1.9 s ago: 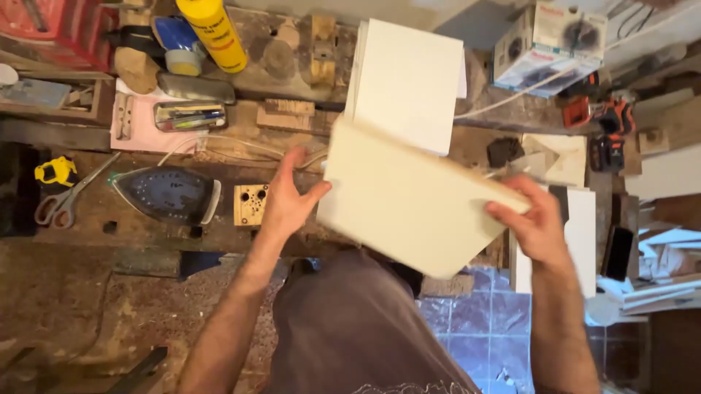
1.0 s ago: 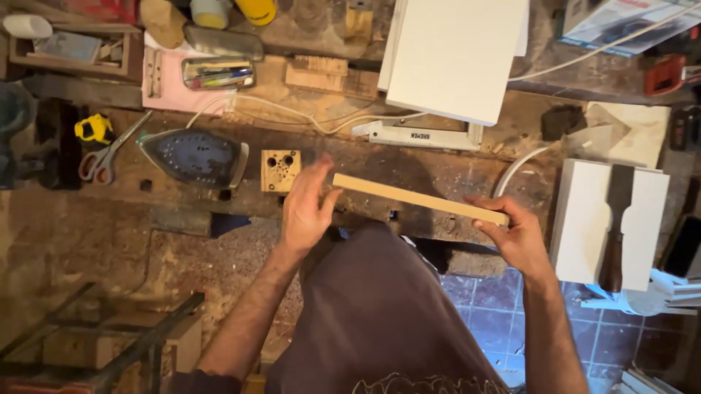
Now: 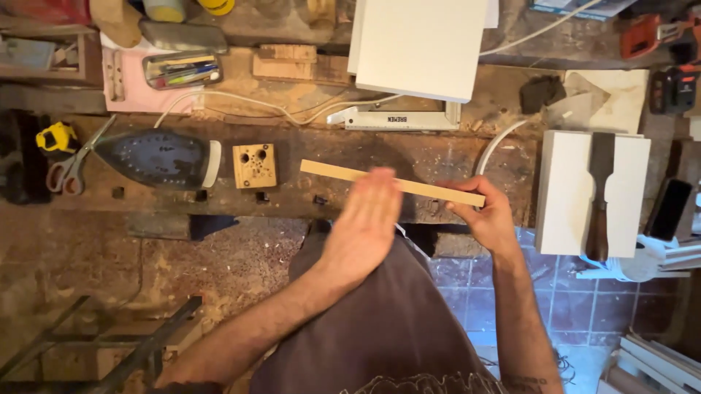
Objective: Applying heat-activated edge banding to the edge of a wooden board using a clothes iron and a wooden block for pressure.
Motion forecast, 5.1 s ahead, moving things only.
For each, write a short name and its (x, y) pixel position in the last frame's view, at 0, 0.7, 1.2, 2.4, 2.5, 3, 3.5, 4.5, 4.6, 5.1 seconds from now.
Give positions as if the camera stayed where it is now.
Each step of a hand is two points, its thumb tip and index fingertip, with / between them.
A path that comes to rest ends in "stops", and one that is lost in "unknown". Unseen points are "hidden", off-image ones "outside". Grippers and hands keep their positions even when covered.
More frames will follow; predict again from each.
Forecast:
white laminated board: (396, 185) (392, 185) (389, 187) (389, 185) (394, 186) (387, 182) (393, 183) (379, 196) stops
white edge banding strip: (487, 151) (487, 151) (487, 151) (487, 151) (487, 151) (487, 151) (486, 160) (424, 141) (377, 172) (385, 174)
left hand: (395, 217)/(399, 186) (464, 249)/(492, 215) (472, 241)/(492, 219) (307, 192)/(301, 160) (278, 186)/(255, 156) (305, 159)/(298, 161) (296, 154)/(297, 165) (288, 136)/(288, 118) (289, 139)/(292, 111) (299, 146)/(291, 160)
right hand: (441, 205)/(453, 188) (450, 203)/(456, 197) (449, 211)/(456, 188) (438, 209)/(450, 192) (435, 211)/(448, 192) (453, 210)/(463, 180) (477, 194)/(479, 192) (494, 178)/(490, 173) (461, 196)/(452, 185) (459, 192)/(464, 177)

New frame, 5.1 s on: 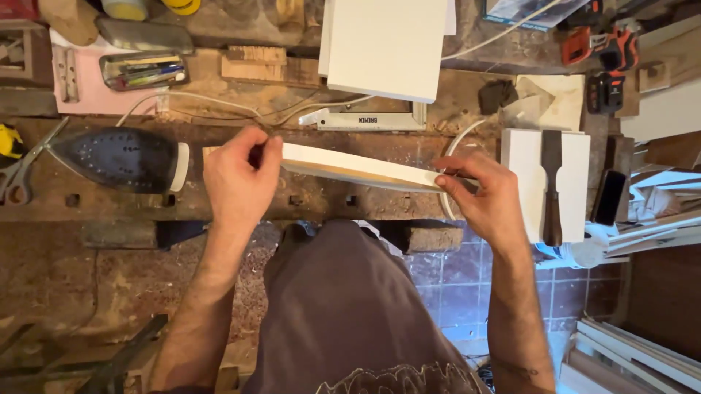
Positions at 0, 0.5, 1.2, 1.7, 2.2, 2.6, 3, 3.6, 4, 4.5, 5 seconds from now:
white laminated board: (359, 177) (359, 177) (359, 177) (359, 177) (359, 177) (359, 177) (359, 177) (330, 189) (324, 187) (347, 176) (379, 182)
white edge banding strip: (361, 164) (358, 173) (364, 176) (367, 175) (369, 173) (369, 174) (368, 175) (362, 175) (360, 177) (369, 173) (378, 179)
teal and white clothes iron: (121, 160) (121, 160) (121, 160) (121, 160) (121, 160) (121, 160) (121, 160) (121, 160) (121, 162) (128, 146) (206, 146)
left hand: (276, 139)/(269, 153) (289, 152)/(275, 156) (282, 153)/(280, 151) (280, 152)/(280, 152) (279, 153)/(281, 153) (280, 150)/(282, 151) (279, 152)/(283, 151) (52, 210)/(33, 213) (93, 179)/(83, 135) (131, 160)/(130, 124) (239, 165)/(223, 125)
right hand: (432, 178)/(436, 164) (428, 182)/(432, 175) (324, 175)/(318, 166) (322, 174)/(319, 166) (326, 171)/(322, 166) (328, 171)/(323, 166) (326, 174)/(319, 169) (323, 173)/(316, 171) (320, 174)/(315, 172) (327, 170)/(322, 168) (333, 176)/(328, 176)

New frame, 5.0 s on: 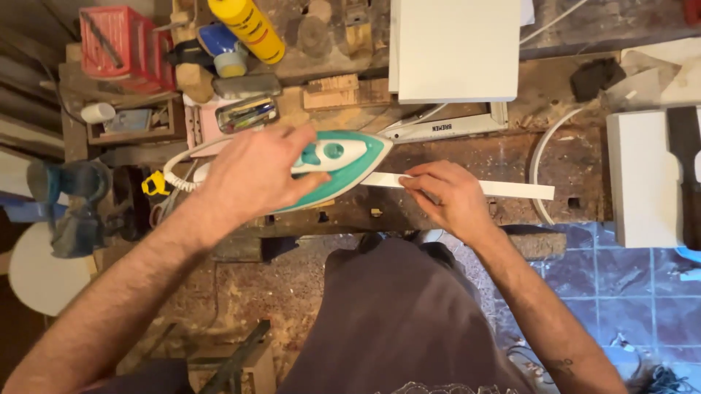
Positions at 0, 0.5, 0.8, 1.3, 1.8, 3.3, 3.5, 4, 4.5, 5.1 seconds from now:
white laminated board: (455, 188) (455, 185) (459, 185) (457, 185) (463, 186) (530, 192) (529, 195) hidden hidden hidden
white edge banding strip: (455, 185) (455, 182) (460, 182) (458, 182) (464, 184) (531, 190) (530, 193) hidden hidden hidden
teal and white clothes iron: (298, 171) (324, 175) (335, 173) (362, 172) (388, 175) (473, 177) (486, 177) (539, 183) (562, 185) (568, 186)
left hand: (324, 184)/(309, 151) (350, 184)/(340, 160) (358, 188)/(357, 158) (382, 188)/(383, 159) (406, 190)/(406, 160) (481, 199)/(482, 170) (494, 201)/(494, 172) (547, 206)/(553, 179) (563, 205)/(570, 176) (574, 210)/(573, 178)
right hand: (408, 186)/(404, 187) (414, 184)/(414, 186) (430, 185)/(430, 185) (487, 191)/(483, 190) (533, 195)/(528, 195) (538, 198)/(557, 173) (533, 199)/(541, 182) (538, 196)/(543, 192) (541, 195)/(543, 190) (544, 197)/(544, 191)

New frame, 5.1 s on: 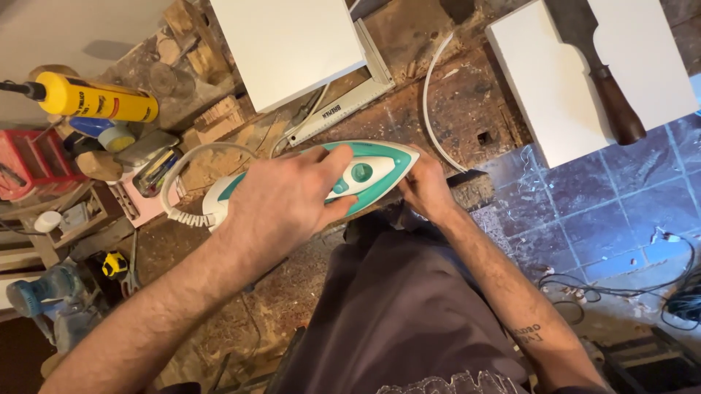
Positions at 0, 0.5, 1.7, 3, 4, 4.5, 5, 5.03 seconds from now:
white laminated board: hidden hidden hidden hidden hidden (372, 175) (340, 182) (339, 182)
white edge banding strip: hidden hidden hidden hidden hidden (372, 173) (340, 180) (338, 180)
teal and white clothes iron: (315, 185) (318, 189) (322, 191) (324, 192) (304, 194) (261, 201) (229, 210) (227, 211)
left hand: (352, 199)/(338, 167) (354, 205)/(340, 174) (354, 207)/(343, 176) (358, 207)/(346, 177) (339, 207)/(324, 177) (290, 215)/(269, 196) (258, 223)/(237, 202) (256, 223)/(236, 202)
right hand: (388, 168)/(386, 162) (385, 171)/(388, 170) (382, 173)/(385, 173) (384, 172)/(386, 173) (386, 170)/(388, 167) (378, 172)/(378, 163) stops

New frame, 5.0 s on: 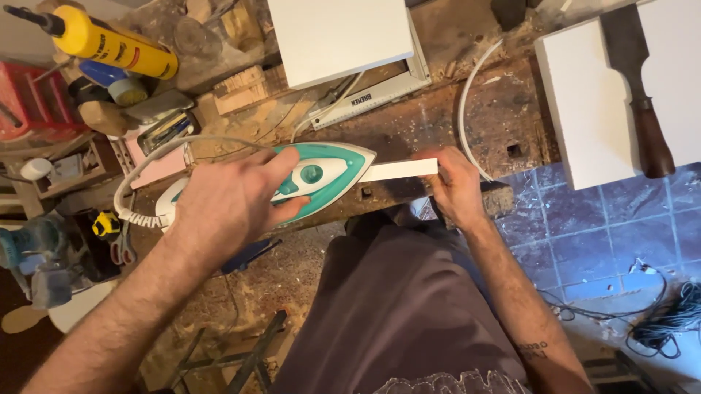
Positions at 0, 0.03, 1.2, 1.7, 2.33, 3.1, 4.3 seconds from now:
white laminated board: (378, 174) (376, 174) (334, 177) (335, 176) (346, 174) (264, 185) (346, 171)
white edge banding strip: (378, 172) (376, 172) (334, 174) (335, 174) (346, 173) (264, 183) (346, 170)
teal and white clothes iron: (271, 187) (269, 188) (207, 191) (209, 194) (226, 189) (347, 167) (192, 196)
left hand: (298, 205)/(280, 180) (295, 205)/(279, 180) (212, 203)/(209, 170) (219, 212)/(209, 181) (238, 206)/(229, 176) (373, 180)/(384, 161) (191, 217)/(176, 184)

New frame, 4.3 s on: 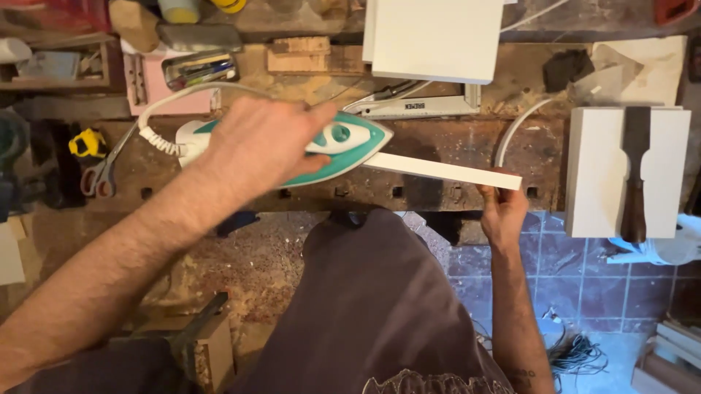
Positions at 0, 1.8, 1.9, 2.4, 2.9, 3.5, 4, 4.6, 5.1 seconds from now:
white laminated board: (414, 167) (426, 165) (431, 161) (441, 160) (429, 165) (391, 163) (422, 168) (445, 161) (415, 167)
white edge banding strip: (414, 166) (433, 163) (436, 159) (443, 157) (429, 163) (391, 161) (422, 166) (445, 160) (416, 165)
teal and white clothes iron: (290, 146) (182, 140) stops
wooden block with drilled holes: (274, 155) (274, 155) (274, 155) (296, 157) (328, 152) (472, 184) (519, 188) (324, 144) (508, 193)
left hand: (320, 166)/(318, 129) (192, 204)/(194, 203) (257, 215)/(257, 206) (308, 183)/(283, 134) (331, 187)/(338, 109) (480, 201)/(512, 134) (519, 199)/(564, 141) (334, 187)/(345, 100) (501, 205)/(556, 146)
right hand: (485, 184)/(491, 174) (478, 171)/(481, 164) (480, 174)/(485, 166) (490, 170)/(492, 160) (486, 173)/(495, 160) (505, 168)/(507, 159) (500, 175)/(509, 165) (500, 170)/(507, 162) (492, 177)/(499, 169)

